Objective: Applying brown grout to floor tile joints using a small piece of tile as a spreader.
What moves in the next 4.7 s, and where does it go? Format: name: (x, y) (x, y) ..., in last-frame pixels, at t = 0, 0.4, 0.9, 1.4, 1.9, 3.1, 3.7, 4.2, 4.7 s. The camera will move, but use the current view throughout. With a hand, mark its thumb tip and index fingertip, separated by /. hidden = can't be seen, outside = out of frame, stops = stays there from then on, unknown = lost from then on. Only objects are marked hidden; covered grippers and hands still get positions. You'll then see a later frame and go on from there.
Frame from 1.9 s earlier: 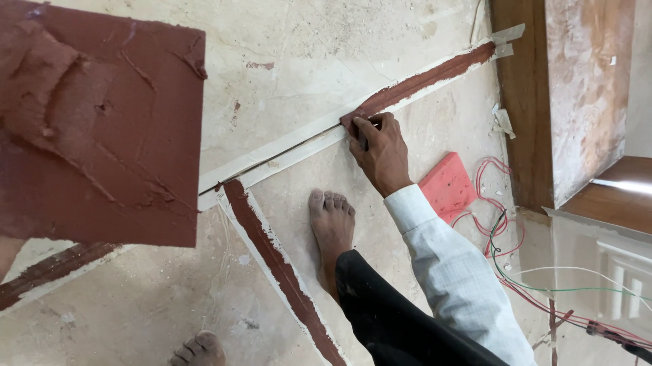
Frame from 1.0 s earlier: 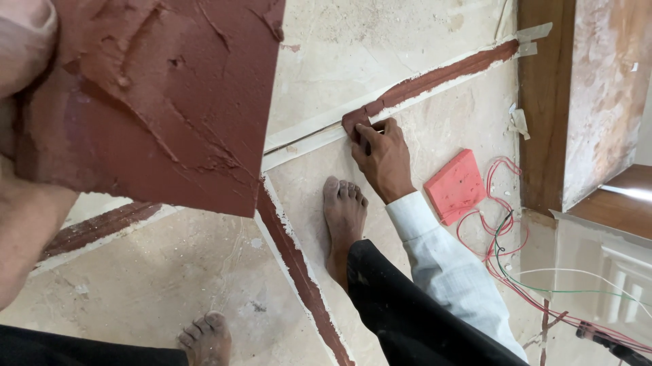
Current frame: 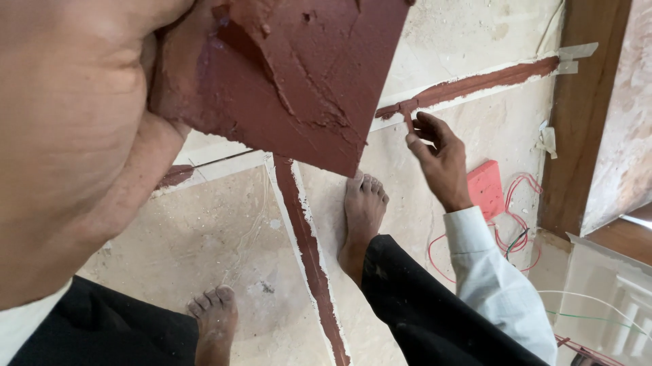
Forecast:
square plate loaded with brown grout: (285, 53) (306, 39) (258, 63) (436, 117) outside outside (515, 177) (536, 167) (557, 157)
small grout-coated spreader: (411, 124) (410, 122) (424, 75) (633, 160) (591, 307) outside (415, 86) (409, 98) (404, 90)
left hand: (222, 302)/(215, 290) (225, 302)/(218, 289) (180, 169)/(178, 167) outside/(380, 8) outside outside (569, 181)/(547, 181) unknown
right hand: (412, 137)/(417, 115) (410, 134)/(401, 106) (427, 96)/(421, 56) outside/(606, 155) (616, 304)/(563, 292) outside (424, 72)/(412, 94) (418, 82)/(408, 107) (415, 73)/(399, 96)

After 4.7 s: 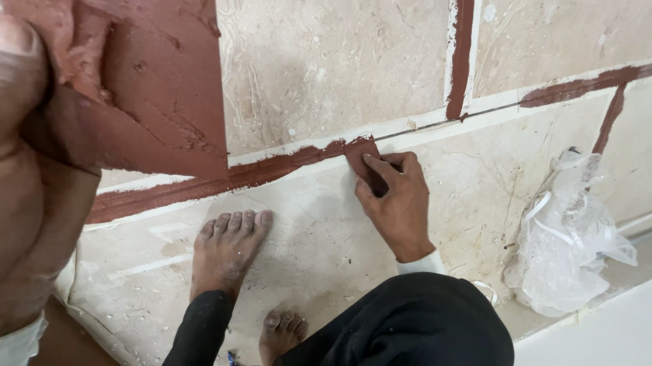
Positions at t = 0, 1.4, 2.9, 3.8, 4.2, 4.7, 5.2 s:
square plate loaded with brown grout: (122, 76) (315, 119) (291, 112) (293, 107) (252, 110) (201, 118) (212, 107)
small grout-coated spreader: (366, 164) (436, 171) (407, 151) (449, 173) (345, 172) (307, 161) (411, 139)
left hand: (15, 56)/(91, 41) (272, 93)/(298, 111) (249, 88)/(272, 114) (244, 79)/(276, 86) (187, 72)/(231, 86) (128, 91)/(173, 127) (144, 78)/(183, 122)
right hand: (360, 182)/(370, 157) (424, 184)/(431, 158) (394, 164)/(410, 143) (440, 187)/(446, 160) (361, 193)/(339, 170) (329, 186)/(315, 162) (420, 160)/(412, 141)

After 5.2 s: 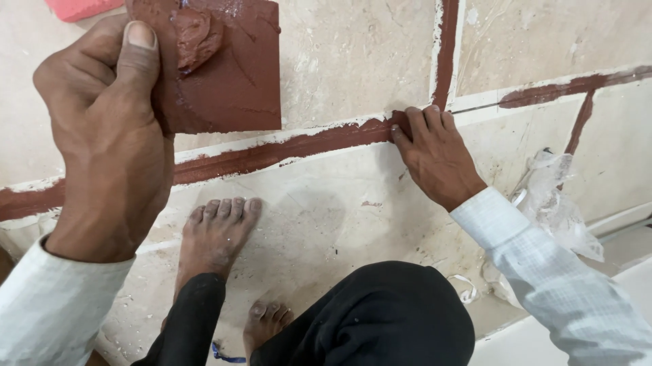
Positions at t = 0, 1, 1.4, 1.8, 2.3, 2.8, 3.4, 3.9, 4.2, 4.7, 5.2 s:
square plate loaded with brown grout: (209, 63) (253, 74) (244, 71) (258, 68) (253, 72) (269, 82) (294, 81) (329, 87) (354, 69) (342, 46) (323, 70)
small grout-coated spreader: (401, 123) (413, 131) (434, 131) (414, 120) (471, 123) (430, 128) (435, 130) (463, 144) (376, 117) (461, 141) (432, 124)
left hand: (142, 25)/(180, 77) (194, 30)/(241, 37) (184, 36)/(221, 57) (204, 23)/(241, 48) (199, 31)/(229, 59) (221, 39)/(253, 50) (248, 42)/(273, 65) (284, 44)/(316, 52) (316, 57)/(347, 47) (306, 13)/(343, 14) (290, 35)/(318, 35)
right hand: (409, 144)/(401, 126) (404, 143)/(417, 126) (440, 148)/(438, 120) (428, 139)/(407, 122) (467, 140)/(475, 112) (421, 138)/(439, 123) (436, 146)/(435, 127) (447, 168)/(455, 122) (364, 153)/(379, 95) (454, 162)/(456, 136) (423, 141)/(437, 118)

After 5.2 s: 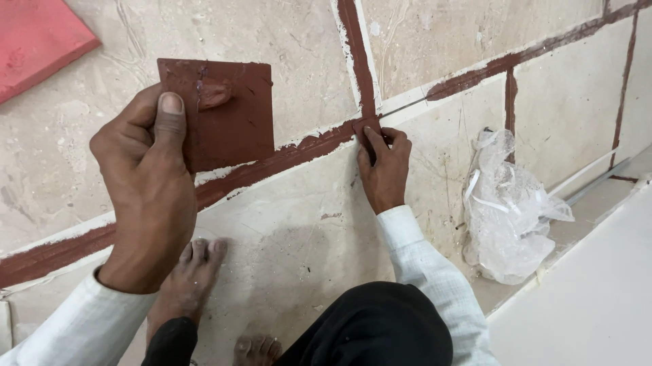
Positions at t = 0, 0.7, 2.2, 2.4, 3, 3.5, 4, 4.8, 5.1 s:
square plate loaded with brown grout: (219, 115) (203, 116) (189, 117) (188, 112) (182, 120) (188, 116) (177, 118) (175, 116) (170, 112)
small grout-coated spreader: (367, 133) (397, 125) (362, 123) (382, 116) (436, 102) (402, 117) (412, 117) (371, 121) (385, 112)
left hand: (175, 94)/(207, 87) (155, 93)/(189, 85) (140, 92)/(175, 87) (137, 90)/(172, 85) (124, 94)/(167, 90) (138, 95)/(183, 100) (115, 92)/(156, 86) (116, 90)/(159, 87) (108, 88)/(157, 87)
right hand: (363, 150)/(369, 127) (392, 139)/(400, 120) (373, 138)/(361, 126) (395, 134)/(377, 122) (448, 120)/(432, 103) (399, 131)/(406, 115) (424, 130)/(414, 114) (384, 135)/(366, 124) (403, 126)/(383, 115)

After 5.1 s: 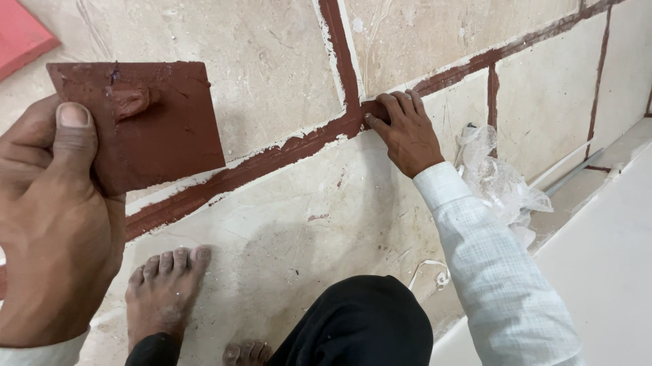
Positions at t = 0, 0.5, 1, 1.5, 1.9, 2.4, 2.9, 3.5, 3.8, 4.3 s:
square plate loaded with brown grout: (141, 124) (136, 134) (130, 132) (130, 135) (126, 130) (130, 131) (132, 130) (132, 128) (149, 126) (195, 116)
small grout-coated spreader: (372, 112) (420, 96) (415, 107) (411, 118) (413, 93) (425, 106) (413, 102) (431, 85) (409, 94) (410, 185)
left hand: (67, 101)/(125, 97) (183, 280)/(202, 250) (190, 269)/(192, 250) (187, 278)/(197, 247) (186, 275)/(195, 248) (187, 284)/(194, 248) (192, 269)/(192, 250) (192, 267)/(190, 247) (188, 272)/(197, 245) (124, 80)/(175, 80)
right hand: (390, 127)/(370, 115) (432, 112)/(415, 101) (408, 119)/(417, 102) (416, 129)/(416, 114) (420, 110)/(419, 91) (428, 118)/(426, 102) (412, 117)/(415, 99) (431, 89)/(430, 81) (406, 94)/(409, 96) (423, 181)/(400, 172)

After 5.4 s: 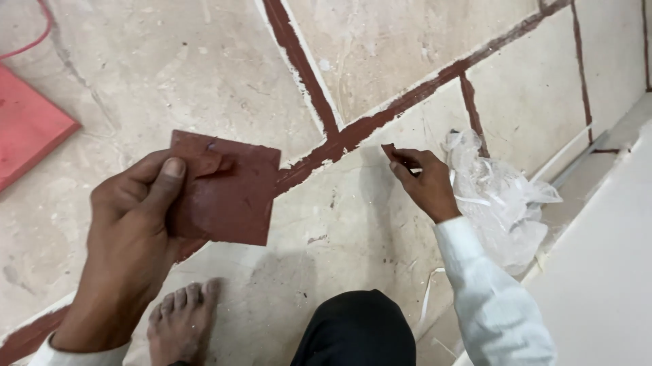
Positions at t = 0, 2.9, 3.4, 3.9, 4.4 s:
small grout-coated spreader: (394, 156) outside hidden hidden hidden
right hand: (391, 164)/(396, 149) outside unknown

